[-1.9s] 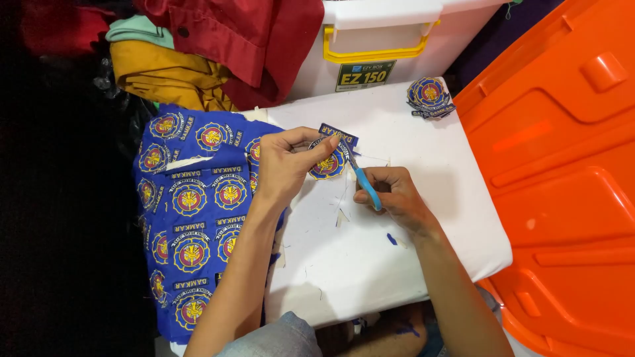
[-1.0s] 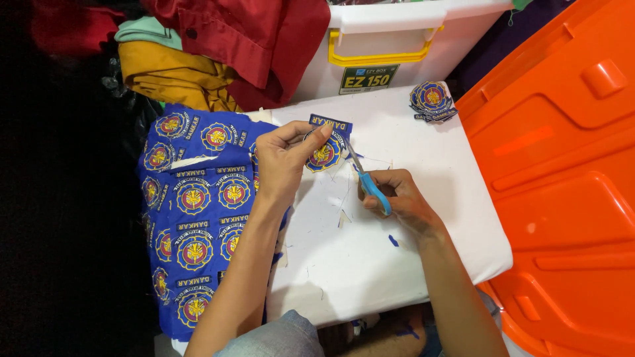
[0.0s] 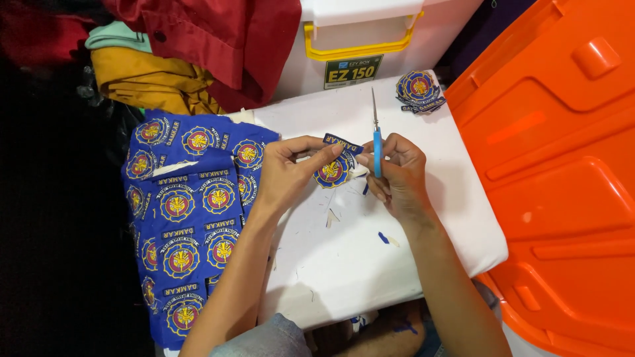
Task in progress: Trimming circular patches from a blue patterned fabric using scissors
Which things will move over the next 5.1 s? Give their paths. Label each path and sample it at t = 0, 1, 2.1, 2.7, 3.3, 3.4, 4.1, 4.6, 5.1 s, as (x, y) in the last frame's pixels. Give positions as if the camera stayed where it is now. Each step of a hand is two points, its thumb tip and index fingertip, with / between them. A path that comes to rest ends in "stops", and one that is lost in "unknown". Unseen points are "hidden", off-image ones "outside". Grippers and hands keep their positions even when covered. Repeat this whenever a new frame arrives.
blue-handled scissors: (377, 139) (383, 137) (345, 173) stops
round blue DAMKAR emblem patch: (336, 163) (327, 164) (302, 143) (299, 135) stops
left hand: (340, 150)/(338, 144) (330, 143)/(328, 137) (320, 131)/(311, 115) (319, 135)/(302, 105) (315, 131)/(299, 109) stops
right hand: (361, 154)/(379, 162) (363, 149)/(379, 164) (337, 193)/(353, 199) (337, 196)/(352, 201) (339, 193)/(352, 200) stops

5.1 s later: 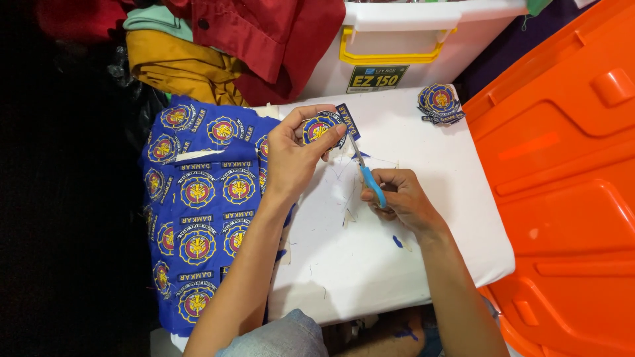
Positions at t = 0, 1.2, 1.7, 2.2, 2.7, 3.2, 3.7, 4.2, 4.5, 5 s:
round blue DAMKAR emblem patch: (327, 130) (327, 132) (331, 136) stops
left hand: (344, 128)/(330, 107) (343, 126)/(329, 111) (343, 129)/(328, 119) stops

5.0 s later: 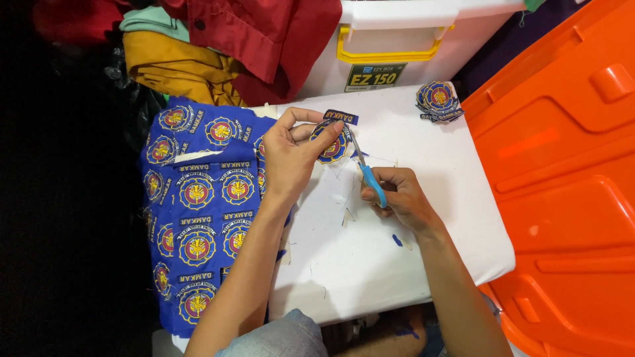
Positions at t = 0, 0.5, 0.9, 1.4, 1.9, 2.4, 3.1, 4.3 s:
left hand: (343, 126)/(326, 119) (338, 123)/(322, 118) (351, 137)/(328, 118) (346, 143)/(329, 115) (346, 146)/(331, 120) (347, 145)/(331, 122) stops

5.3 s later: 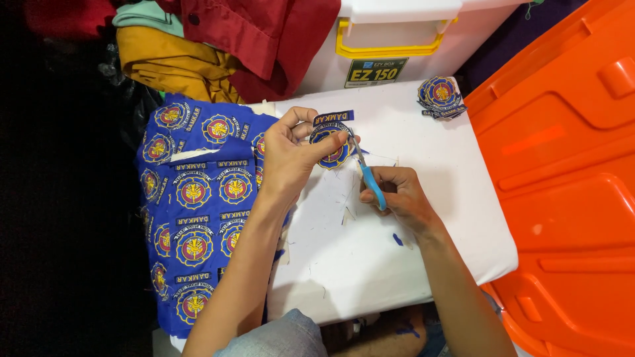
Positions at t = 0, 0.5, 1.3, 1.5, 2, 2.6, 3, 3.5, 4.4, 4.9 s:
blue-handled scissors: (366, 172) (366, 172) (366, 172) (366, 172) (365, 172) (364, 171) (366, 171) (373, 164) (386, 155) (369, 164)
round blue DAMKAR emblem patch: (331, 142) (331, 141) (330, 141) (330, 141) (329, 140) (328, 140) (327, 138) (330, 137) (331, 133) (324, 127)
left hand: (349, 135)/(325, 122) (349, 135)/(326, 122) (349, 134)/(326, 121) (349, 135)/(326, 121) (345, 134)/(322, 121) (348, 134)/(325, 120) (350, 132)/(326, 117) (347, 131)/(332, 116) (343, 128)/(335, 115) (337, 125)/(331, 117)
right hand: (356, 195)/(375, 201) (358, 193)/(376, 200) (358, 194)/(376, 200) (358, 193)/(376, 201) (357, 191)/(376, 200) (356, 191)/(375, 201) (359, 190)/(377, 200) (362, 180)/(377, 193) (368, 170)/(380, 168) (360, 187)/(376, 182)

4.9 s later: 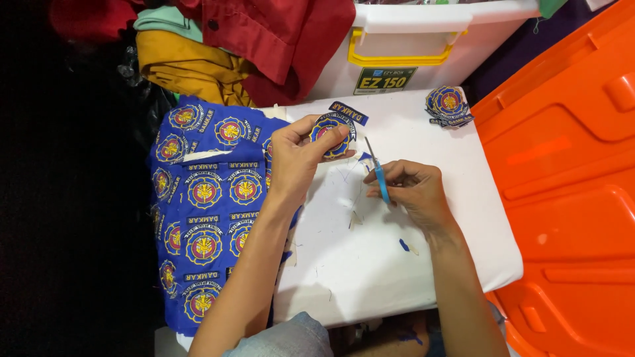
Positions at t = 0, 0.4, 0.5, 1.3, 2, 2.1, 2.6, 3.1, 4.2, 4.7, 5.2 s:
blue-handled scissors: (378, 170) (397, 162) (393, 163) (387, 165) (381, 169) (380, 169) (381, 171) (382, 169) (382, 168) stops
round blue DAMKAR emblem patch: (335, 132) (333, 133) (333, 131) (344, 143) (363, 164) stops
left hand: (348, 130)/(342, 123) (349, 131)/(345, 123) (349, 131)/(345, 123) (357, 131)/(350, 127) (373, 152)/(367, 136) (377, 148)/(371, 135) (376, 145)/(370, 139) (375, 144)/(369, 138) (372, 142)/(370, 134) stops
right hand: (368, 192)/(384, 187) (377, 187)/(390, 184) (376, 187)/(387, 183) (375, 186)/(375, 185) (369, 191)/(371, 186) (366, 191)/(369, 187) (367, 194)/(368, 190) (369, 190)/(372, 189) stops

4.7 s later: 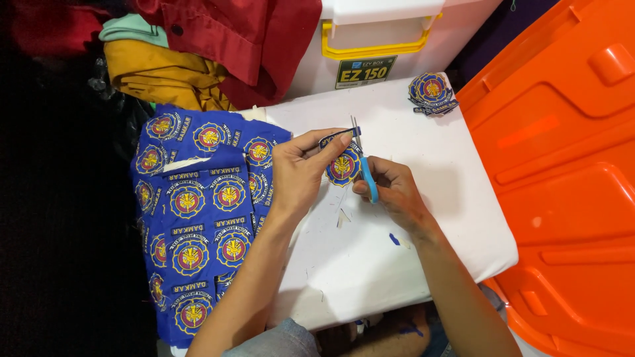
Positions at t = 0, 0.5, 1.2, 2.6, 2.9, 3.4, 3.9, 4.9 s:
round blue DAMKAR emblem patch: (342, 160) (341, 159) (341, 160) (338, 162) (340, 164) (340, 165) (338, 164) (319, 152)

